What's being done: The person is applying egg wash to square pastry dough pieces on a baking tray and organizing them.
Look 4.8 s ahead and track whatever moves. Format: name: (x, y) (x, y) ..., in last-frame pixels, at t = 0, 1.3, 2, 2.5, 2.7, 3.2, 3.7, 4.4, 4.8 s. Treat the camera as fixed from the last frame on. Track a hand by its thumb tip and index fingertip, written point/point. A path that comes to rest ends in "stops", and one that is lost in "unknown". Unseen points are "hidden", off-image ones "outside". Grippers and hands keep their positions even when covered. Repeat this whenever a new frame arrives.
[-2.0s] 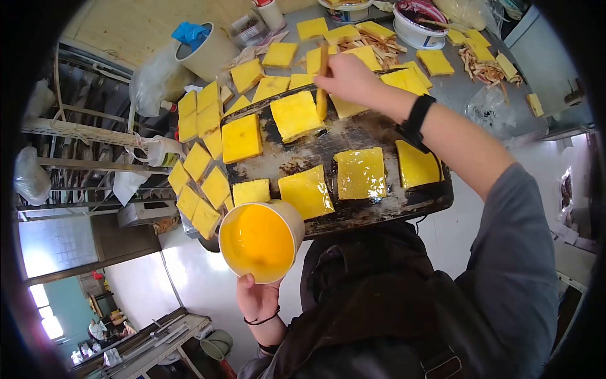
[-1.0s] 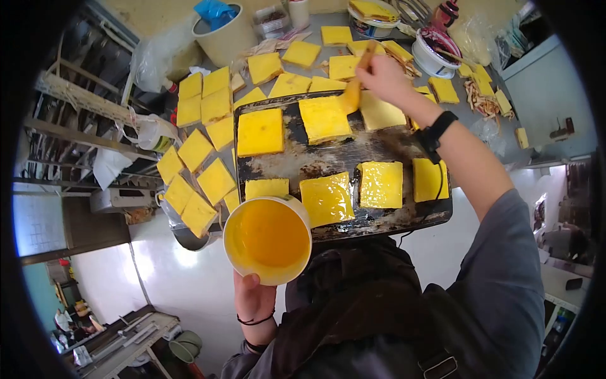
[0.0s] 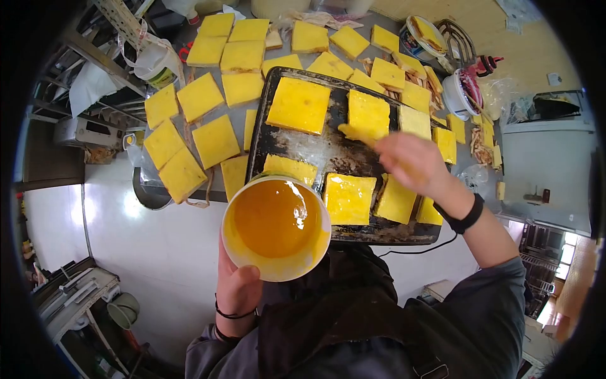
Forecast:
paper cup of egg wash: (276, 227) (447, 255) (458, 231) (428, 227) (417, 225) (418, 219) (416, 224) (413, 231) (412, 232)
wooden pastry brush: (374, 142) (479, 274) (504, 243) (476, 119) (441, 106) (460, 115) (454, 176) (453, 168) (434, 184)
left hand: (254, 268)/(244, 214) (450, 278)/(432, 244) (456, 257)/(432, 218) (426, 261)/(389, 216) (416, 261)/(372, 214) (416, 256)/(374, 208) (414, 262)/(371, 214) (410, 269)/(365, 223) (409, 270)/(363, 223)
right hand: (388, 160)/(382, 147) (476, 275)/(485, 266) (497, 247)/(501, 241) (483, 117)/(479, 113) (442, 105)/(440, 101) (459, 118)/(457, 113) (463, 181)/(453, 177) (454, 167)/(444, 161) (442, 187)/(432, 184)

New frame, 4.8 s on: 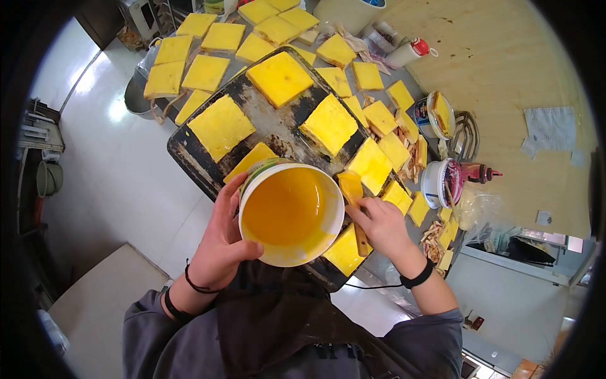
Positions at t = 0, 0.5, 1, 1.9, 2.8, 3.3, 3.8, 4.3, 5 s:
paper cup of egg wash: (292, 213) (294, 211) (296, 218) (250, 200) (242, 195) (236, 193) (230, 183) (246, 180) (251, 187)
wooden pastry brush: (356, 210) (413, 198) (423, 194) (377, 120) (348, 115) (340, 122) (380, 117) (411, 149) (425, 173)
left hand: (261, 249)/(249, 173) (264, 247)/(252, 171) (269, 252)/(255, 179) (224, 235)/(212, 171) (214, 231)/(207, 167) (208, 227)/(203, 165) (201, 217)/(200, 158) (215, 211)/(211, 152) (218, 220)/(215, 154)
right hand: (363, 220)/(353, 207) (414, 197)/(415, 193) (421, 193)/(422, 189) (372, 116)/(382, 119) (339, 122)/(352, 120) (334, 127)/(348, 123) (381, 107)/(386, 109) (413, 153)/(410, 146) (427, 172)/(425, 168)

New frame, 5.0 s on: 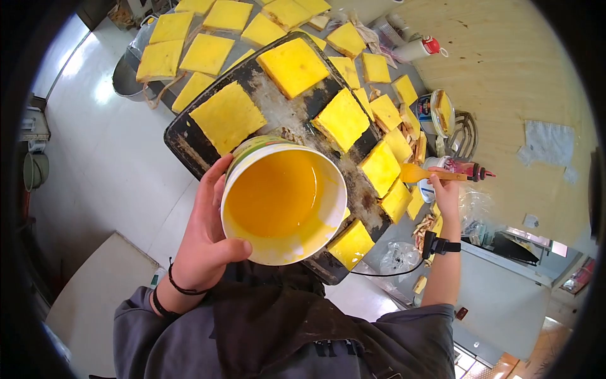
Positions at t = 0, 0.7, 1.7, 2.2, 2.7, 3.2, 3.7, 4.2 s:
paper cup of egg wash: (284, 202) (296, 218) (305, 251) (326, 264) (321, 275) (256, 268) stops
wooden pastry brush: (431, 174) (422, 183) (395, 229) (381, 307) (408, 293) (371, 230) (378, 230) (385, 234)
left hand: (256, 246)/(233, 156) (272, 263)/(242, 167) (286, 296)/(251, 203) (305, 296)/(284, 226) (305, 305)/(281, 239) (241, 305)/(206, 246) (241, 309)/(206, 245) (242, 307)/(209, 240)
right hand: (433, 174)/(431, 170) (427, 182)/(425, 178) (396, 238)/(396, 228) (357, 312)/(370, 297) (418, 324)/(431, 296) (373, 236)/(368, 230) (379, 238)/(376, 232) (385, 240)/(383, 234)

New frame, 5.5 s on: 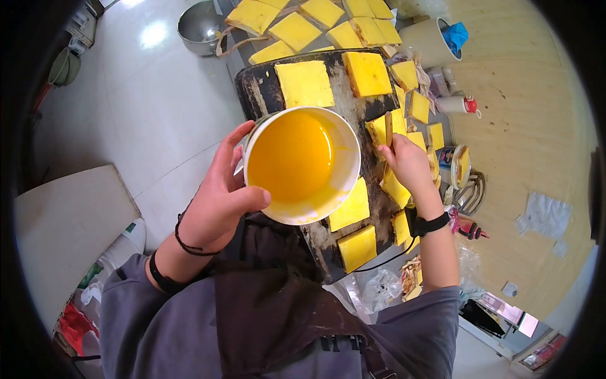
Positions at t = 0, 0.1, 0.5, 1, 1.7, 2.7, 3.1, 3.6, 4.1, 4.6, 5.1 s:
paper cup of egg wash: (302, 165) (302, 160) (311, 150) (324, 144) (355, 175) (346, 199) (382, 233) (396, 312) (408, 295) (396, 276) (388, 277)
wooden pastry brush: (389, 142) (382, 143) (407, 140) (432, 203) (425, 233) (449, 220) (457, 308) (402, 328) (418, 308) (407, 286) (393, 292)
left hand: (266, 197)/(254, 127) (266, 192)/(254, 123) (273, 178)/(262, 111) (295, 166)/(284, 105) (345, 198)/(328, 138) (324, 219)/(322, 172) (373, 249)/(369, 198) (394, 319)/(394, 298) (405, 298)/(408, 283) (394, 281)/(390, 260) (381, 304)/(389, 285)
right hand: (380, 148)/(394, 148) (375, 150)/(390, 149) (396, 143)/(409, 146) (431, 205)/(435, 200) (427, 234)/(427, 231) (447, 217)/(445, 217) (454, 310)/(459, 302) (397, 356)/(406, 350) (376, 367)/(379, 362) (382, 353)/(387, 346) (382, 313)/(382, 307)

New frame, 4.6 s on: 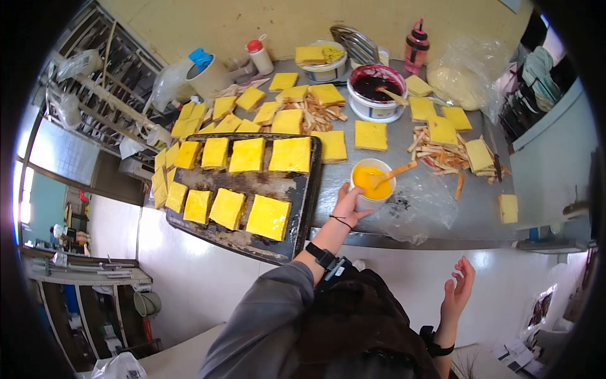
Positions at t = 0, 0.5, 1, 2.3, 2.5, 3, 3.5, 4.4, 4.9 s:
wooden pastry brush: (390, 174) (384, 198) (384, 198) (384, 198) (384, 198) (384, 198) (384, 198) hidden hidden
dark metal baking tray: (241, 188) (241, 188) (241, 186) (244, 186) (243, 185) (245, 184) (237, 174) (433, 323) (514, 335)
yellow square pastry: (247, 155) (247, 155) (247, 155) (247, 156) (246, 156) (250, 155) (235, 140) (480, 331) (533, 354)
left hand: (363, 191)/(350, 182) (251, 239)/(256, 218) (163, 212)/(166, 210) (159, 200)/(171, 203) (158, 196)/(171, 203) (158, 192)/(170, 199) (137, 185)/(154, 179) (325, 284)/(352, 278) (541, 261)/(525, 268)
right hand: (448, 280)/(463, 259) (366, 236)/(366, 229) (308, 230)/(313, 229) (311, 229)/(310, 232) (317, 230)/(310, 232) (323, 225)/(308, 227) (320, 234)/(305, 229) outside outside

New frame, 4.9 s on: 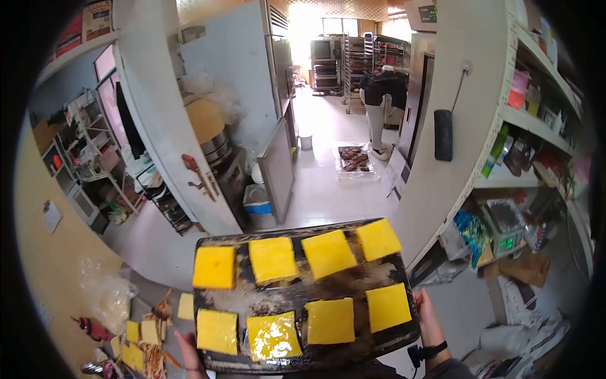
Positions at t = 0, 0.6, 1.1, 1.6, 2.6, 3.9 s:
dark metal baking tray: (303, 294) (337, 164) (340, 117) (347, 98) (355, 78) (372, 61)
yellow square pastry: (329, 253) (347, 159) (359, 116) (362, 101) (370, 82) (379, 58)
left hand: (175, 332)/(197, 332) (236, 189)/(251, 197) (280, 118)/(287, 125) (302, 91)/(308, 95) (326, 69)/(328, 72) (357, 61)/(361, 61)
right hand: (424, 289)/(410, 299) (411, 181)/(403, 183) (401, 137)/(395, 140) (394, 118)/(389, 120) (383, 93)/(380, 94) (376, 66)/(378, 68)

